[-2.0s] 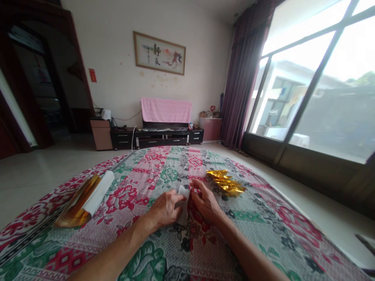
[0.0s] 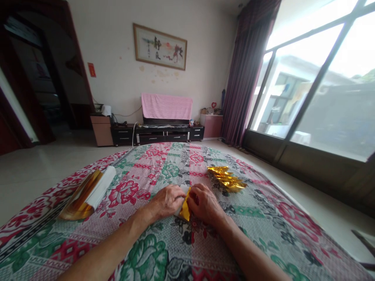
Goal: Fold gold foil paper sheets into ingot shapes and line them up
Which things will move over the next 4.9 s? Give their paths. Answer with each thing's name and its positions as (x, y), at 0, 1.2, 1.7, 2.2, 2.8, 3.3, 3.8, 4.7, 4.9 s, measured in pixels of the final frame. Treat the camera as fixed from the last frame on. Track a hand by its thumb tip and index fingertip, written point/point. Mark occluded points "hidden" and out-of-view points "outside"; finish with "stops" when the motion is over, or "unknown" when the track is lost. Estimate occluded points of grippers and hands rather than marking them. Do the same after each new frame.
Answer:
left hand: (183, 198)/(187, 201) (188, 209)/(193, 207) (181, 205)/(188, 198) (182, 206)/(189, 201) (183, 208)/(192, 200) stops
right hand: (191, 198)/(192, 200) (193, 198)/(191, 200) (193, 208)/(192, 201) (192, 211)/(190, 199) (190, 220)/(191, 196) (196, 200)/(193, 196) (198, 219)/(189, 217) stops

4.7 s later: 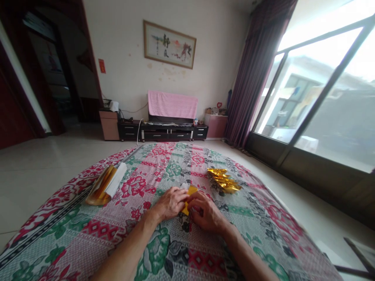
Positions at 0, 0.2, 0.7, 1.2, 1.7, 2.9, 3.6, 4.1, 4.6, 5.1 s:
gold foil sheet with white backing: (187, 198) (187, 198) (184, 196) (185, 193) (186, 193) (189, 191) stops
left hand: (186, 203)/(192, 198) (186, 203)/(190, 198) (172, 197)/(182, 194) (173, 197)/(181, 198) (167, 197)/(181, 191) (189, 206)/(191, 206) (186, 205)/(190, 204) (185, 204)/(187, 205) (181, 201)/(181, 202) (177, 200)/(181, 203)
right hand: (196, 213)/(189, 211) (197, 214)/(187, 211) (182, 213)/(185, 210) (192, 207)/(188, 207) (192, 207)/(189, 206) (200, 208)/(191, 205) (199, 206)/(192, 205) (195, 205)/(191, 204) (190, 207)/(186, 205) (189, 207)/(185, 208)

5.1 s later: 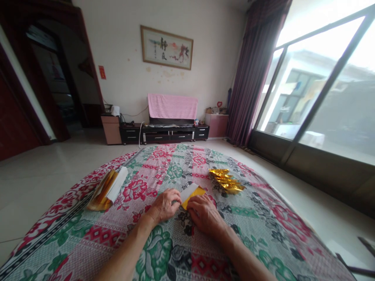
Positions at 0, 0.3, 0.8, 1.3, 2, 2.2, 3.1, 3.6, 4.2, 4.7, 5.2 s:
right hand: (191, 209)/(187, 211) (191, 209)/(188, 211) (191, 202)/(191, 208) (192, 202)/(191, 207) (192, 202)/(192, 207) (192, 201)/(192, 206) (191, 200)/(193, 208) (191, 201)/(194, 208) (191, 201)/(194, 207) (191, 201)/(194, 207) (189, 199)/(190, 202)

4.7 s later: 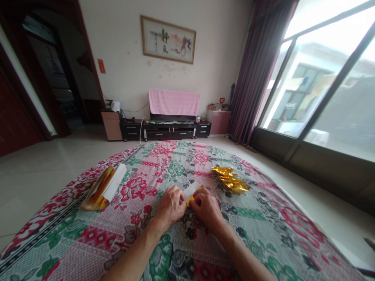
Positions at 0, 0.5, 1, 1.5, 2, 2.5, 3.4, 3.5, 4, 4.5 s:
left hand: (182, 200)/(183, 201) (184, 201)/(188, 201) (183, 201)/(188, 201) (184, 201)/(188, 202) (184, 200)/(189, 202) (190, 204)/(191, 206) (191, 200)/(189, 203) (192, 200)/(190, 203) stops
right hand: (194, 201)/(197, 208) (191, 199)/(193, 202) (190, 200)/(193, 203) (198, 202)/(194, 201) (203, 199)/(198, 199) (203, 195)/(200, 198) stops

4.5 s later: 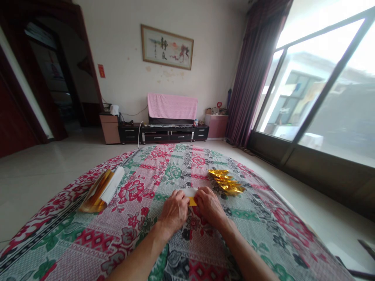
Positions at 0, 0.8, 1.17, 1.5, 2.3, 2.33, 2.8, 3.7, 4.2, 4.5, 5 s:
gold foil sheet with white backing: (192, 197) (192, 199) (192, 199) (190, 200) (186, 206) (186, 206) (184, 201) (185, 199) stops
left hand: (187, 202)/(189, 206) (185, 201)/(190, 204) (185, 201)/(188, 204) (183, 199)/(186, 203) (184, 198)/(185, 200) (183, 198)/(185, 200) (181, 196)/(182, 200) (176, 215)/(182, 213) (178, 215)/(183, 214) stops
right hand: (198, 195)/(196, 200) (202, 202)/(198, 194) (201, 204)/(196, 192) (198, 205)/(192, 193) (195, 213)/(189, 213) (195, 213)/(188, 215) (193, 218)/(185, 219) (192, 219)/(187, 220) (186, 224)/(183, 219) (188, 220)/(184, 219) (189, 220)/(183, 221)

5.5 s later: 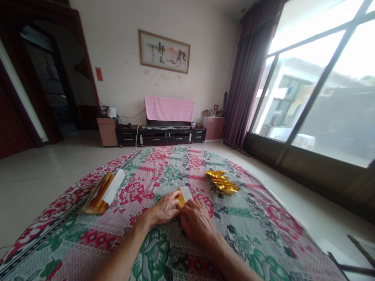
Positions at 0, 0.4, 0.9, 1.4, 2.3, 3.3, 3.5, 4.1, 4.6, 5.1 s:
left hand: (179, 212)/(181, 212) (178, 214)/(182, 212) (180, 211)/(182, 212) (181, 207)/(181, 210) stops
right hand: (182, 216)/(180, 215) (183, 213)/(180, 211) (194, 214)/(185, 216) (195, 217)/(186, 220) (195, 216)/(189, 221) (196, 215)/(191, 221) (196, 215)/(191, 222) (198, 215)/(189, 218) (197, 217)/(184, 216) (197, 217)/(185, 217)

